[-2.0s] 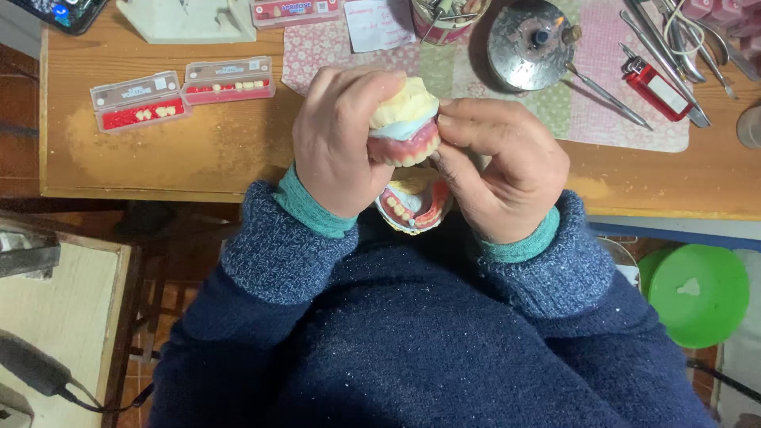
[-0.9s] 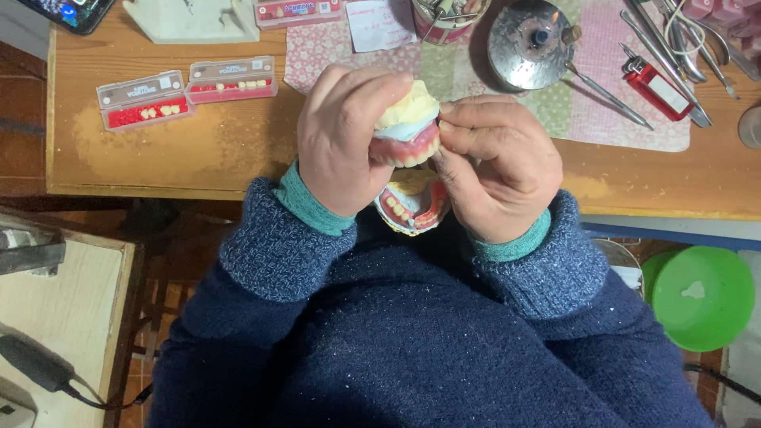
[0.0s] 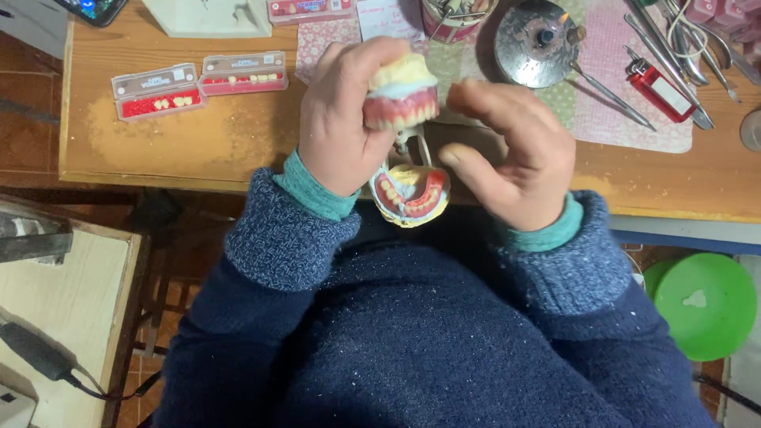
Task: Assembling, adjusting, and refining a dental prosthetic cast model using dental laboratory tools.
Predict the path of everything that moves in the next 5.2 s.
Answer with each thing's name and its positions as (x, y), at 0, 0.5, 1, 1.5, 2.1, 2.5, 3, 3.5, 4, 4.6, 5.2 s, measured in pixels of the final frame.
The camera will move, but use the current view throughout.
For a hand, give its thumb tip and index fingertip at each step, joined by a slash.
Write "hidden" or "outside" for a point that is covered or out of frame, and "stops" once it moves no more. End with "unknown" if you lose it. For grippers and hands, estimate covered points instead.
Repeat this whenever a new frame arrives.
dental articulator with upper and lower denture casts: (405, 138) (399, 123) (417, 122) (422, 143) (420, 146) (418, 146) (420, 144) (418, 146) (416, 142) (409, 146) (408, 146)
left hand: (396, 102)/(391, 49) (386, 75)/(371, 13) (401, 188)/(405, 52) (441, 217)/(426, 99) (451, 195)/(424, 103) (451, 188)/(425, 102) (450, 183)/(433, 98) (447, 188)/(430, 100) (445, 182)/(418, 76) (417, 131)/(421, 105) (401, 127)/(414, 105)
right hand: (443, 150)/(468, 97) (426, 210)/(463, 97) (437, 203)/(485, 75) (430, 203)/(462, 92) (427, 208)/(459, 96) (429, 200)/(461, 139) (431, 189)/(459, 136) (430, 191)/(458, 138) (431, 193)/(447, 163) (427, 191)/(433, 178) (419, 164)/(429, 147)

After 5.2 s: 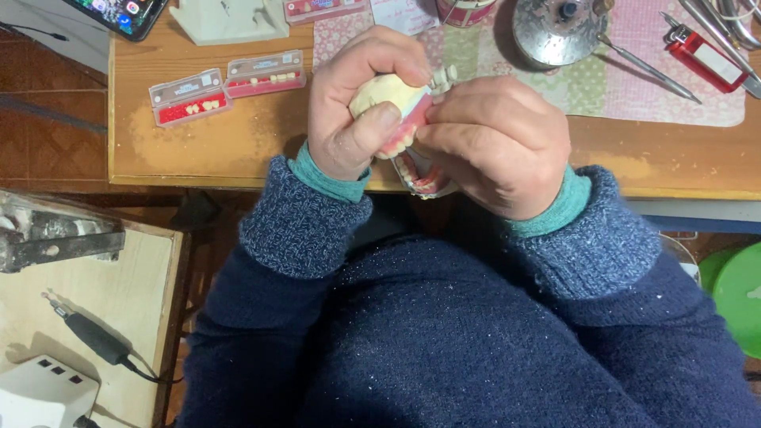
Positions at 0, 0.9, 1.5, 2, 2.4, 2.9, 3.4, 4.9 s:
dental articulator with upper and lower denture casts: (404, 131) (405, 131) (405, 132) (404, 133) (404, 132) (402, 132) (404, 132) (419, 116)
left hand: (394, 111)/(410, 88) (397, 109)/(418, 80) (396, 109)/(417, 81) (394, 108)/(418, 83) (385, 104)/(410, 85) (386, 103)/(409, 86) (390, 105)/(412, 89) (403, 83)/(422, 53)
right hand: (417, 148)/(423, 130) (430, 153)/(420, 125) (422, 151)/(417, 126) (418, 149)/(419, 125) (412, 140)/(423, 123) (412, 140)/(417, 126) (420, 140)/(420, 125) (424, 194)/(492, 105)

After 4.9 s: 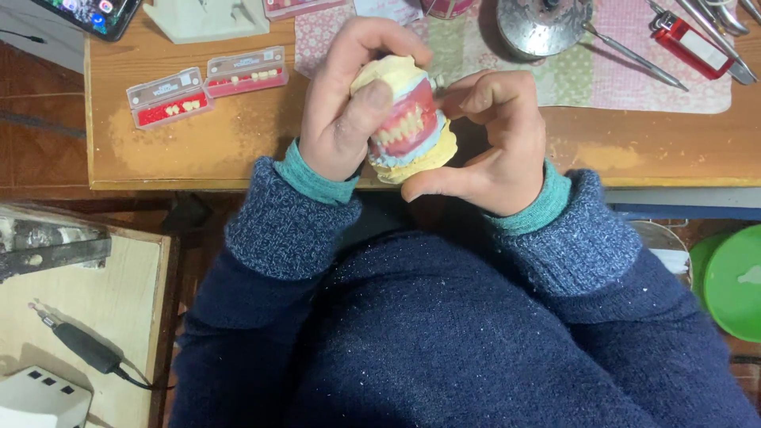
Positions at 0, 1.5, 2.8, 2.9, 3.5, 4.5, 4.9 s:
dental articulator with upper and lower denture casts: (404, 120) (410, 118) (401, 102) (398, 93) (397, 78) (396, 77) (397, 71)
left hand: (385, 89)/(405, 58) (448, 168)/(405, 65) (349, 116)/(361, 15) (348, 98)/(358, 8) unknown
right hand: (412, 198)/(476, 108) (422, 200)/(486, 113) (429, 185)/(457, 107) (428, 171)/(448, 104) (429, 155)/(437, 120) (424, 147)/(429, 129) (429, 143)/(428, 127)

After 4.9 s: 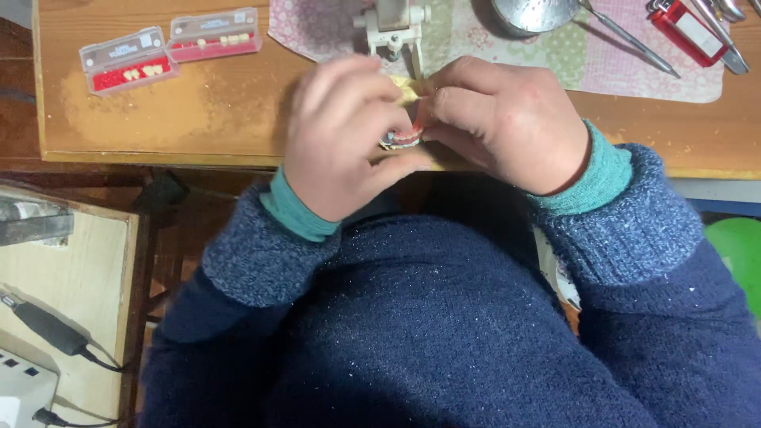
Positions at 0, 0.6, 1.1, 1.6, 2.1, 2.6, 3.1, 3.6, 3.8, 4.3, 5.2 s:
dental articulator with upper and lower denture casts: (395, 53) (403, 56) (403, 56) (400, 54) (395, 56) (384, 55) (378, 48) (373, 44) (375, 46) stops
metal wax spatula: (631, 42) (631, 42) (631, 42) (631, 42) (631, 42) (631, 42) (651, 70) (721, 25) (692, 18) (651, 30) (662, 27)
left hand: (429, 154)/(393, 112) (424, 150)/(406, 127) (421, 152)/(406, 129) (417, 146)/(399, 128) (415, 143)/(398, 126) (402, 161)/(414, 78) (416, 152)/(415, 88) (421, 152)/(413, 81) (424, 156)/(414, 81) (422, 163)/(417, 87) (423, 166)/(421, 89)
right hand: (427, 135)/(428, 118) (438, 133)/(438, 118) (432, 141)/(433, 118) (432, 137)/(438, 119) (429, 134)/(438, 111) (507, 92)/(520, 86) (636, 69)/(619, 70) (618, 25)/(617, 4) (635, 11)/outside (676, 22)/(634, 13) (674, 18)/(631, 23)

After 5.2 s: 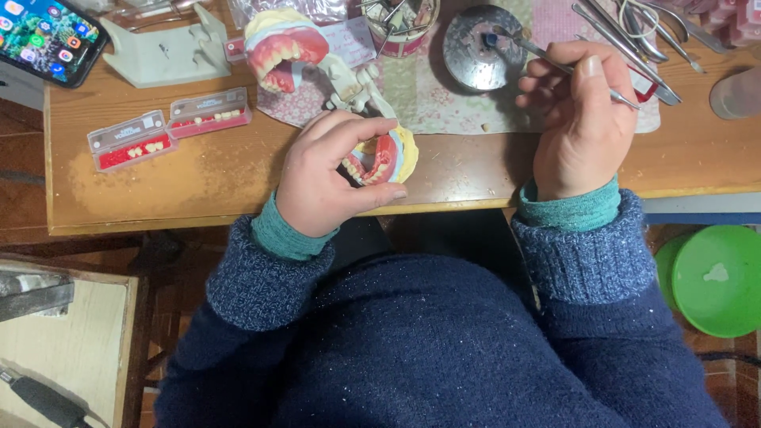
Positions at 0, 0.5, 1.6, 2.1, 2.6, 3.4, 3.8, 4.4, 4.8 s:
metal wax spatula: (566, 68) (564, 68) (564, 69) (561, 72) (563, 74) (478, 190) (461, 199) stops
right hand: (595, 57)/(563, 62) (594, 55)/(562, 61) (592, 59)/(558, 60) (581, 61)/(554, 60) (583, 62)/(558, 60) (476, 187)/(466, 179) (461, 199)/(449, 189) (461, 200)/(453, 194) (462, 206)/(449, 197)

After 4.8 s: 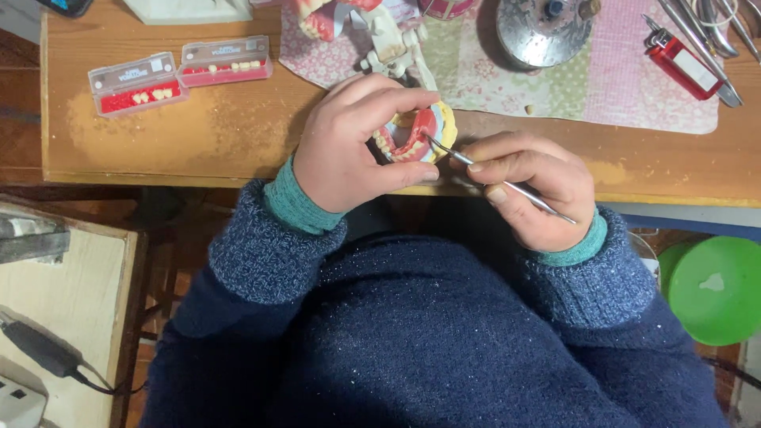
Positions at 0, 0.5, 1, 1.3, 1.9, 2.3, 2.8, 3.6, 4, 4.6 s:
dental articulator with upper and lower denture casts: (391, 57) (388, 61) (388, 60) (390, 60) (394, 60) (396, 63) (397, 59) (388, 66) (383, 66) (377, 77)
metal wax spatula: (501, 180) (482, 191) (486, 192) (487, 190) (566, 137) (710, 29) (649, 98) (583, 173) (583, 173) hidden
left hand: (431, 174)/(432, 96) (432, 174)/(430, 97) (429, 176)/(429, 99) (430, 174)/(431, 98) (427, 175)/(432, 97) (428, 177)/(430, 102) (425, 175)/(432, 103) (417, 171)/(427, 107) (410, 167)/(424, 108) (416, 182)/(421, 120)
right hand: (493, 186)/(478, 176) (472, 207)/(448, 189) (480, 210)/(453, 189) (480, 203)/(455, 187) (580, 143)/(553, 128) (699, 4)/outside (648, 75)/(646, 58) (568, 94)/(574, 89) (631, 65)/(631, 65) (635, 145)/(619, 115)

